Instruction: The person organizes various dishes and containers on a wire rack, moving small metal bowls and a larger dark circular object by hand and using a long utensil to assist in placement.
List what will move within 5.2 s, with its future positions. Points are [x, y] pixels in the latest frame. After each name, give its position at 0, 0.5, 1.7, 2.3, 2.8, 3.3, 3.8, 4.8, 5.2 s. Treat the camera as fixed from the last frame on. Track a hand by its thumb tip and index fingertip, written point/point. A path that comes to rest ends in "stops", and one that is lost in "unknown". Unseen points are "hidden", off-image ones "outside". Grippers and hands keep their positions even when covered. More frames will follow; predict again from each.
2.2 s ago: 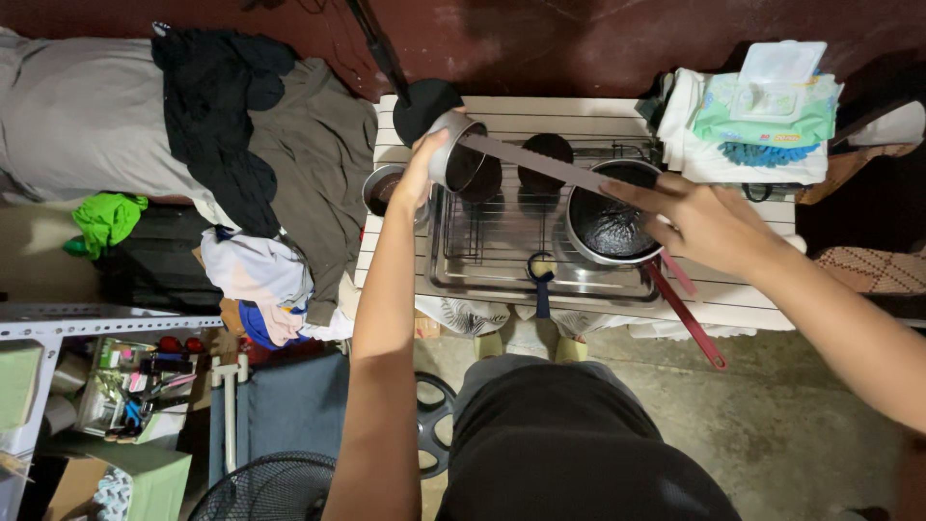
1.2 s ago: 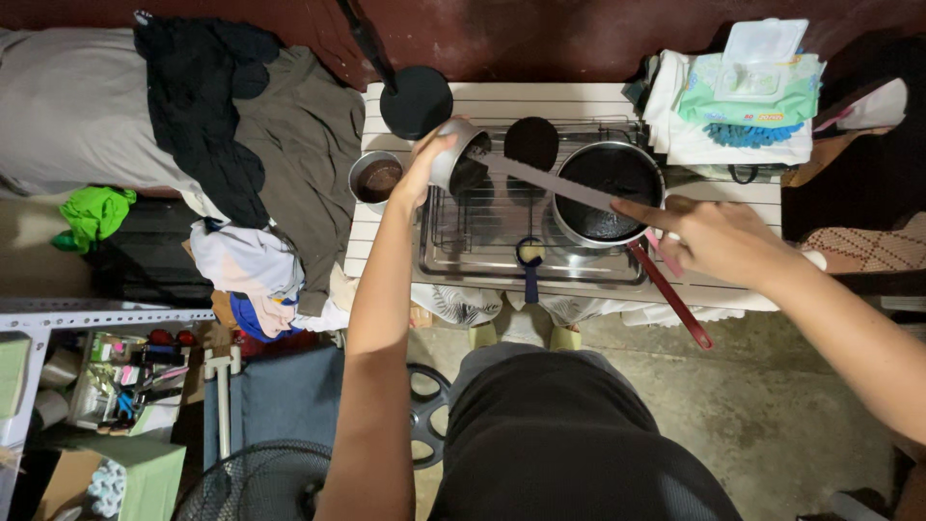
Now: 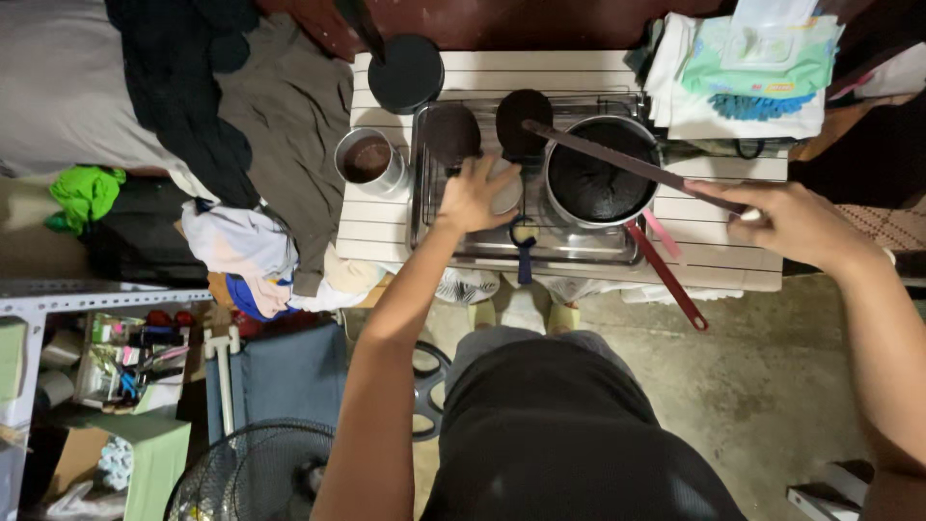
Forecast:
long serrated knife with white handle: [692, 187] [687, 200] [642, 181] [634, 191] [651, 168] [704, 180] [708, 205] [703, 212] [709, 178]
small round metal cake tin: [498, 187] [498, 184] [316, 161] [330, 163] [341, 159] [362, 160] stops
left hand: [514, 214]/[516, 167] [516, 209]/[513, 160] [334, 162]/[299, 144] [374, 176]/[309, 159] [387, 181]/[327, 187] [611, 237]/[612, 180] [608, 233]/[610, 180] [610, 227]/[606, 173] [598, 217]/[564, 167]
right hand: [726, 236]/[694, 187] [718, 244]/[686, 200] [684, 229]/[661, 187] [671, 234]/[640, 187] [690, 225]/[678, 164] [717, 257]/[725, 227] [718, 281]/[727, 253] [713, 283]/[721, 258] [706, 234]/[699, 218]

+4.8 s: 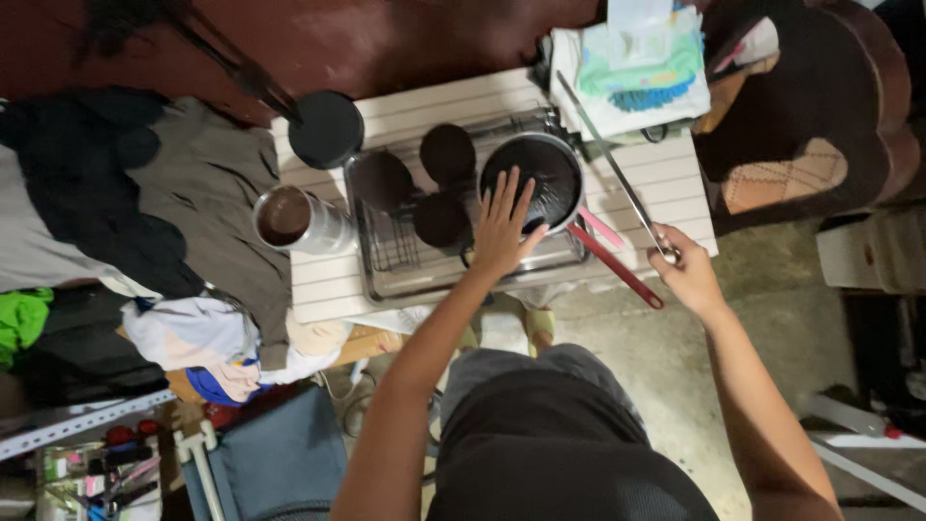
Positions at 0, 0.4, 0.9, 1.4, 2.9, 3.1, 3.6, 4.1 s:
long serrated knife with white handle: [625, 188] [621, 156] [521, 116] [550, 118] [668, 170] [671, 170] [661, 170] [638, 161]
large round metal cake pan: [531, 185] [541, 177] [494, 177] stops
large round chocolate cake: [534, 185] [541, 180] [492, 180] [500, 183] [498, 187] stops
left hand: [546, 225]/[527, 177] [532, 218]/[488, 179] [479, 211]/[456, 208] [485, 213]/[463, 202] [514, 170]/[474, 145] [515, 172]/[475, 147] [518, 176]/[478, 149] [519, 182]/[476, 152]
right hand: [652, 252]/[653, 227] [634, 208]/[624, 195] [560, 155]/[543, 132] [568, 155]/[548, 142] [704, 188]/[684, 172] [707, 188]/[687, 173] [691, 184]/[669, 170] [660, 171]/[642, 159]

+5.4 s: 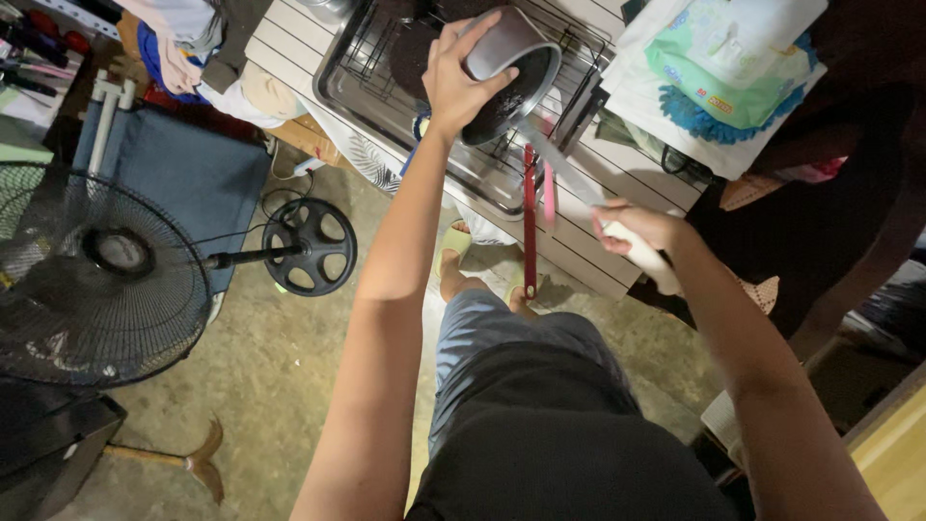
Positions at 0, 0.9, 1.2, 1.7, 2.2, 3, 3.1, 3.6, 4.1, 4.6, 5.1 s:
long serrated knife with white handle: [590, 198] [568, 202] [572, 212] [567, 234] [571, 209] [594, 200] [586, 202] [586, 193] [627, 140] [608, 145] [603, 152]
large round metal cake pan: [509, 72] [514, 72] [524, 83] [523, 83] [508, 86] [511, 87] [509, 90] [503, 85] stops
large round chocolate cake: [509, 98] [514, 103] [519, 112] [523, 104] [507, 106] [507, 108] [506, 112] [498, 110] stops
left hand: [513, 80]/[497, 20] [530, 70]/[500, 3] [537, 78]/[511, 12] [533, 77]/[515, 25] [493, 51]/[490, 32] [492, 55]/[489, 38] stops
right hand: [595, 212]/[598, 223] [592, 209]/[595, 235] [587, 217]/[591, 239] [572, 240]/[585, 257] [571, 225]/[563, 235] [590, 223]/[589, 234] [586, 222]/[586, 232] [594, 204]/[590, 224] [640, 154]/[622, 119] [649, 167]/[599, 130] [645, 173]/[600, 138]

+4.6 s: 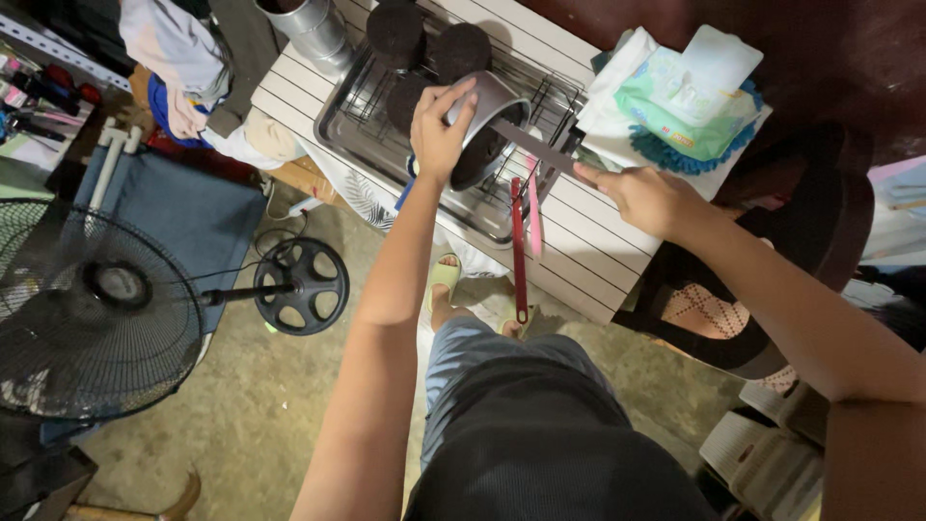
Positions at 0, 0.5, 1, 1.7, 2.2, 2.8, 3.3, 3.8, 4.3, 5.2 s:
long serrated knife with white handle: [586, 174] [582, 179] [642, 210] [650, 235] [635, 224] [602, 175] [603, 170] [603, 182] [650, 220] [638, 242]
large round metal cake pan: [486, 127] [484, 125] [481, 132] [515, 108] [505, 124] [499, 129] [498, 121] [499, 120] [504, 124] [507, 116]
large round chocolate cake: [485, 149] [481, 146] [484, 155] [525, 125] [509, 142] [500, 148] [500, 140] [500, 141] [506, 141] [520, 134]
left hand: [475, 97]/[471, 78] [473, 96]/[469, 79] [517, 114]/[493, 76] [530, 104]/[509, 62] [504, 98]/[491, 67] [499, 106]/[492, 78] [495, 103]/[488, 73] [494, 102]/[486, 73] [527, 98]/[498, 48] [505, 131]/[479, 88]
right hand: [624, 193]/[577, 160] [621, 198]/[578, 167] [667, 236]/[646, 205] [658, 262]/[648, 228] [645, 246]/[635, 213] [620, 191]/[600, 170] [651, 198]/[598, 161] [650, 208]/[599, 176] [671, 252]/[659, 220] [648, 264]/[638, 234]

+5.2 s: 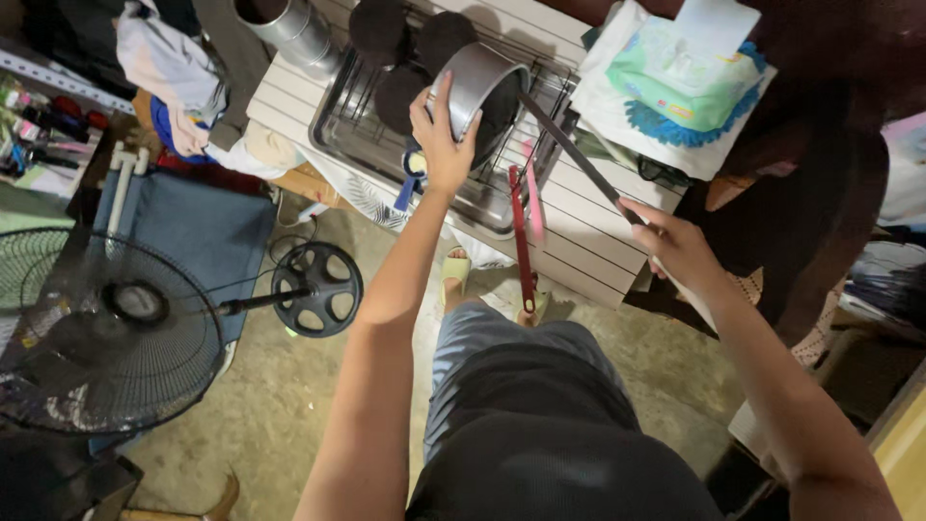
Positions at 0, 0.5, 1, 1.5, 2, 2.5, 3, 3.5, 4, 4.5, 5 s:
long serrated knife with white handle: [625, 210] [607, 181] [590, 143] [599, 151] [649, 225] [619, 242] [607, 234] [607, 198] stops
large round metal cake pan: [480, 98] [470, 103] [465, 104] [468, 105] [471, 104] [474, 101] [469, 105] [470, 102] [509, 125] [501, 116] [496, 120]
left hand: [480, 114]/[448, 74] [465, 125]/[426, 83] [468, 130]/[424, 87] [469, 133]/[426, 88] [472, 138]/[428, 81] [473, 136]/[430, 83] [469, 137]/[424, 82] [471, 148]/[417, 97] [480, 176]/[485, 121] [478, 161]/[500, 141] [469, 179]/[495, 155]
right hand: [637, 231]/[625, 202] [604, 189]/[587, 164] [600, 156]/[578, 139] [606, 163]/[585, 144] [648, 255]/[651, 219] [628, 276]/[638, 251] [604, 254]/[618, 229] [608, 199]/[614, 182] [527, 75]/[526, 88] [547, 118]/[546, 102] [535, 127]/[549, 100]

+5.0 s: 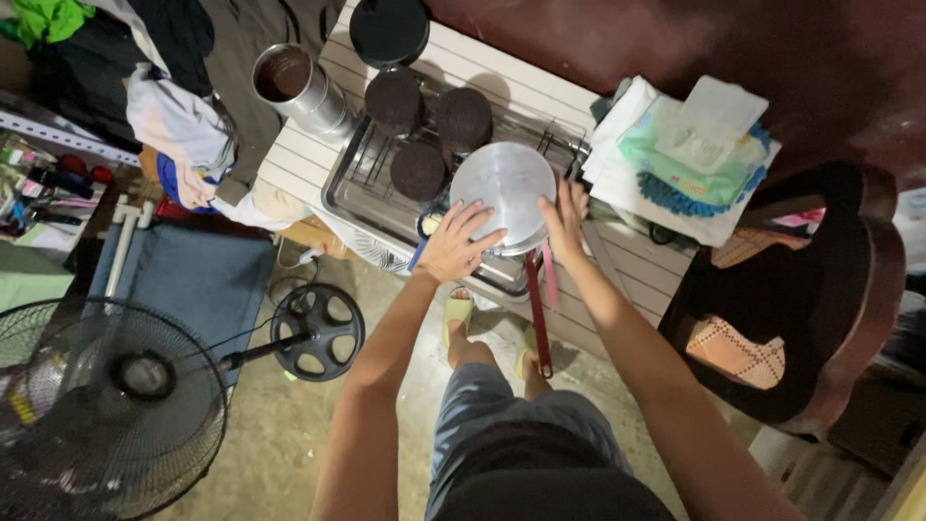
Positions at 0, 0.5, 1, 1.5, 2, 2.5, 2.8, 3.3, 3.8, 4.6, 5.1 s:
small round metal cake tin: [289, 78] [289, 78] [289, 78] [289, 78] [289, 78] [319, 81] [321, 84] [249, 149] [288, 182] [311, 156] [290, 117]
small round metal cake tin: [318, 107] [318, 107] [318, 107] [318, 107] [318, 107] [318, 107] [318, 107] [318, 107] [327, 120] [263, 108] [288, 77]
large round metal cake pan: [503, 197] [499, 195] [503, 188] [433, 155] [321, 164] [257, 175] [264, 164] [278, 171] [276, 170] [303, 141] [288, 99]
left hand: [476, 253]/[503, 234] [501, 258]/[443, 192] [500, 253]/[440, 180] [348, 196]/[368, 154] [262, 181]/[290, 163] [235, 210]/[221, 211] [243, 195]/[230, 194] [243, 194]/[249, 194] [226, 195]/[249, 190] [262, 138]/[267, 149] [262, 106]/[239, 87]
right hand: [541, 203]/[556, 176] [541, 195]/[545, 174] [548, 190]/[550, 169] [501, 182]/[504, 123] [386, 143]/[376, 139] [324, 67]/[336, 51] [328, 76]/[332, 73] [256, 134]/[251, 127] [335, 104]/[339, 95] [294, 132]/[276, 118] [307, 125]/[315, 117]

